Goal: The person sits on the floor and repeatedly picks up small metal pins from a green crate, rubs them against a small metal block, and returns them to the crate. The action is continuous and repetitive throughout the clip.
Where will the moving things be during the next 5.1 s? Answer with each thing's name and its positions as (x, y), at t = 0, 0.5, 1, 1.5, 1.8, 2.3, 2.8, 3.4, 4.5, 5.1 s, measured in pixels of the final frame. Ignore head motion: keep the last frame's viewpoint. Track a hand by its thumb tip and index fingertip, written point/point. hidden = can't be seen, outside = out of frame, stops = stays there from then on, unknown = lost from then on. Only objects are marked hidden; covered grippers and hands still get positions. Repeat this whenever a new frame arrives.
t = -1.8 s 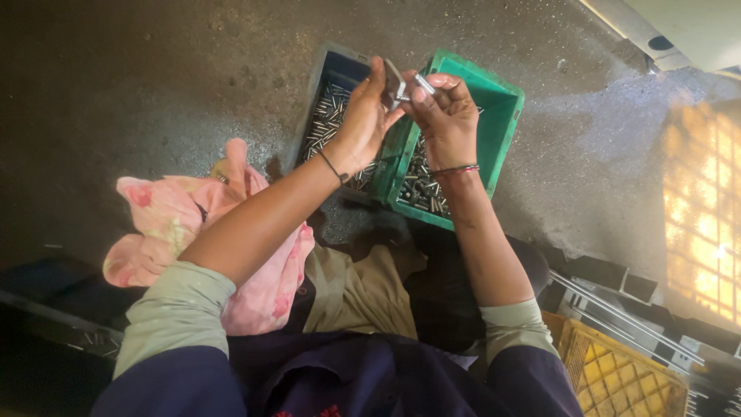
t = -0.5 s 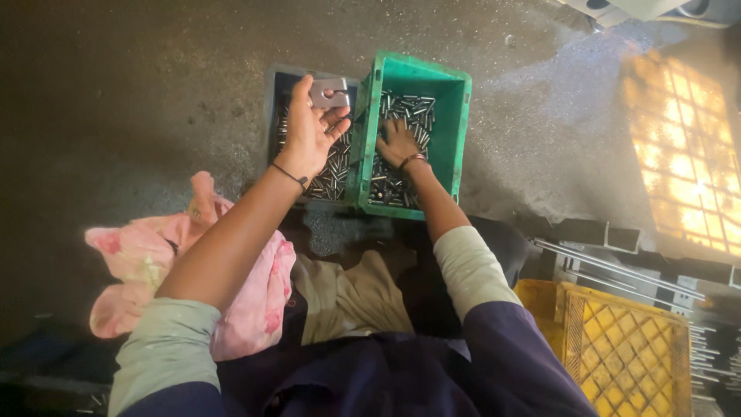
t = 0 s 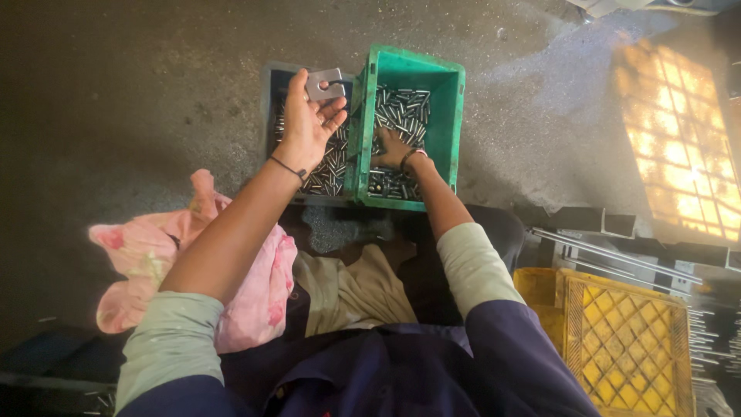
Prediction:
slotted metal gauge block: (325, 85) (326, 85) (328, 85) (325, 82) (332, 85) (323, 75) (322, 75) (324, 79) (349, 90) (344, 88)
handful of small metal pins: hidden hidden (398, 135) (415, 125) (398, 108) (333, 118) (332, 111) (331, 124) (341, 134) (337, 131)
left hand: (301, 72)/(324, 87) (301, 72)/(324, 85) (305, 75)/(328, 88) (303, 73)/(325, 86) (311, 81)/(334, 87) (307, 84)/(328, 82) (310, 82)/(332, 87) (310, 85)/(336, 97) (331, 85)/(362, 92) (326, 85)/(347, 94)
right hand: (370, 165)/(374, 132) (367, 167)/(372, 139) (404, 116)/(403, 116) (432, 121)/(429, 109) (424, 90)/(413, 88) (349, 93)/(330, 103) (369, 78)/(356, 79) (338, 134)/(348, 117) (372, 83)/(362, 86) (376, 90)/(371, 83)

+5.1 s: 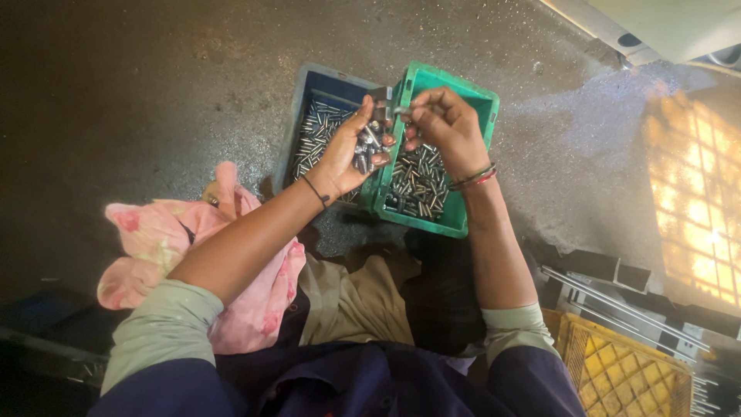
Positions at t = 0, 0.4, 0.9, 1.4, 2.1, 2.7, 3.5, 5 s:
right hand: (416, 113)/(412, 105) (406, 111)/(401, 106) (369, 149)/(367, 126) (408, 109)/(401, 106) (371, 145)/(380, 129) (412, 114)/(405, 106) (422, 101)/(406, 109) (401, 115)/(398, 111)

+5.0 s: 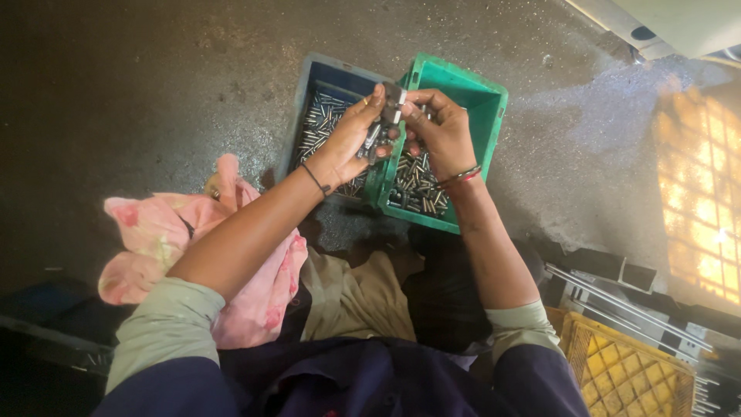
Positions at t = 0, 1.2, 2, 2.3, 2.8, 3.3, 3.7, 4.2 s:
slotted metal gauge block: (394, 101) (388, 98) (339, 68) (352, 78) (381, 98) (373, 93) (369, 93) (384, 103)
handful of small metal pins: (376, 139) (374, 136) (350, 108) (360, 116) (374, 133) (371, 128) (368, 128) (376, 137)
left hand: (377, 88)/(400, 103) (375, 83)/(394, 100) (320, 67)/(345, 77) (336, 77)/(362, 89) (363, 86)/(388, 95) (356, 83)/(393, 90) (356, 83)/(387, 97) (366, 88)/(391, 104)
right hand: (407, 107)/(403, 103) (408, 107)/(407, 101) (382, 117)/(387, 96) (381, 114)/(385, 99) (400, 107)/(395, 96) (414, 104)/(407, 102) (416, 103)/(418, 99) (402, 110)/(405, 101)

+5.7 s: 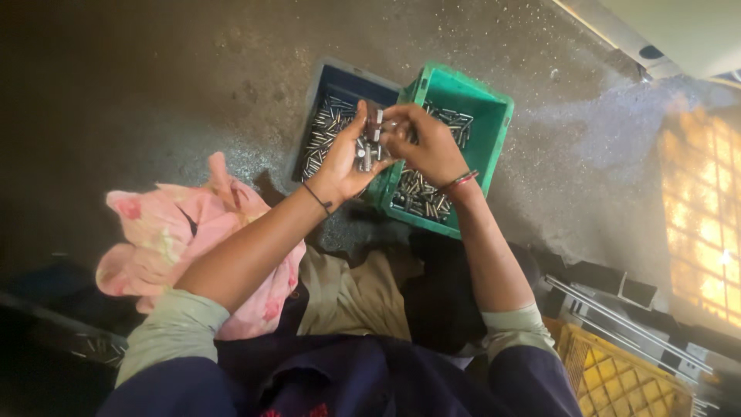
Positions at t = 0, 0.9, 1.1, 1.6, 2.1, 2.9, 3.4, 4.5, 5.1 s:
slotted metal gauge block: (373, 119) (374, 110) (377, 110) (371, 107) (372, 106) (372, 107) (374, 108) (369, 109) (362, 104)
handful of small metal pins: (368, 152) (372, 142) (368, 144) (367, 142) (368, 139) (367, 141) (366, 140) (363, 139) (367, 134)
left hand: (360, 106)/(393, 117) (356, 97)/(394, 110) (357, 92)/(403, 105) (354, 95)/(403, 107) (352, 96)/(395, 108) (354, 90)/(390, 101) (353, 91)/(378, 107) (349, 91)/(396, 97) (345, 93)/(375, 101)
right hand: (388, 141)/(393, 125) (413, 112)/(406, 121) (384, 148)/(388, 122) (403, 126)/(400, 112) (402, 114)/(392, 116) (395, 111)/(396, 103) (390, 112)/(383, 105) (362, 143)/(374, 112) (403, 113)/(401, 103)

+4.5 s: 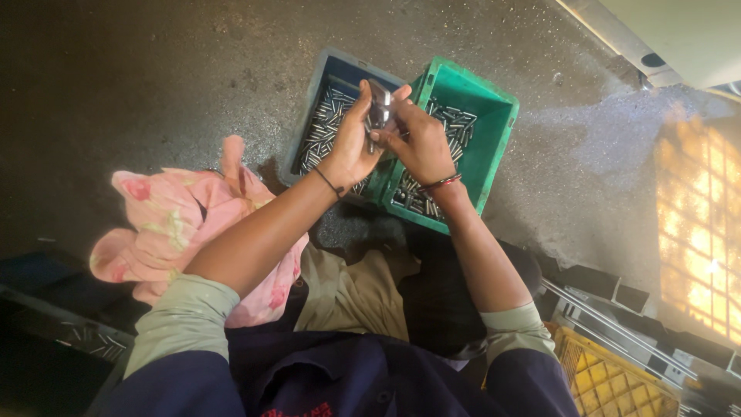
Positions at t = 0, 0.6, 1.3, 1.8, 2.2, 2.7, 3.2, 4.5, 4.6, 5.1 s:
left hand: (361, 83)/(408, 91) (356, 85)/(386, 94) (362, 78)/(403, 92) (369, 80)/(396, 101) (369, 87)/(404, 100) (359, 73)/(406, 80) (368, 83)/(408, 93) (369, 81)/(411, 90) (369, 81)/(403, 98) (358, 74)/(410, 82)
right hand: (373, 136)/(386, 105) (416, 108)/(415, 97) (412, 108)/(412, 98) (403, 112)/(402, 100) (400, 115)/(396, 104) (405, 114)/(403, 112) (404, 112)/(400, 102) (404, 111)/(399, 100) (402, 111)/(398, 102) (400, 110)/(391, 123)

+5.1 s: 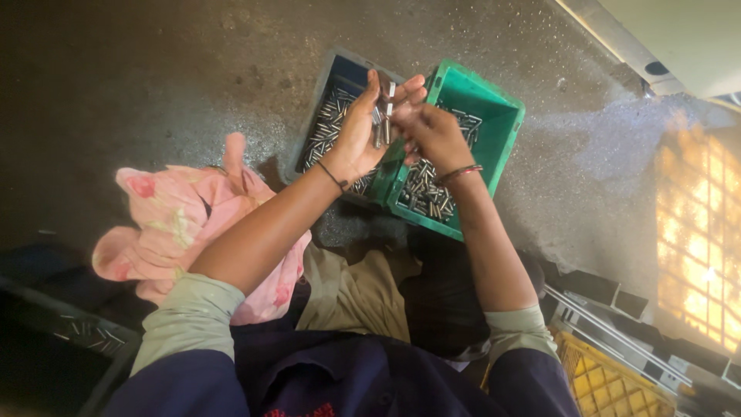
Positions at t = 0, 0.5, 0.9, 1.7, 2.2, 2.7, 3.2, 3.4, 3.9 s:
slotted metal gauge block: (387, 94) (389, 99) (393, 104) (388, 95) (374, 83) (379, 82) (384, 77) (390, 91) (397, 99)
handful of small metal pins: (381, 127) (380, 131) (380, 138) (379, 119) (408, 122) (410, 113) (413, 103) (411, 101) (422, 101)
left hand: (368, 72)/(419, 82) (373, 82)/(418, 91) (377, 84)/(417, 94) (368, 75)/(408, 88) (357, 64)/(392, 71) (364, 72)/(394, 81) (365, 67)/(384, 80) (373, 74)/(392, 96) (380, 77)/(404, 96)
right hand: (408, 110)/(398, 123) (426, 105)/(415, 93) (408, 107)/(403, 101) (410, 109)/(404, 102) (418, 103)/(404, 101) (377, 130)/(387, 107) (422, 105)/(424, 92) (423, 105)/(425, 91) (418, 103)/(431, 93)

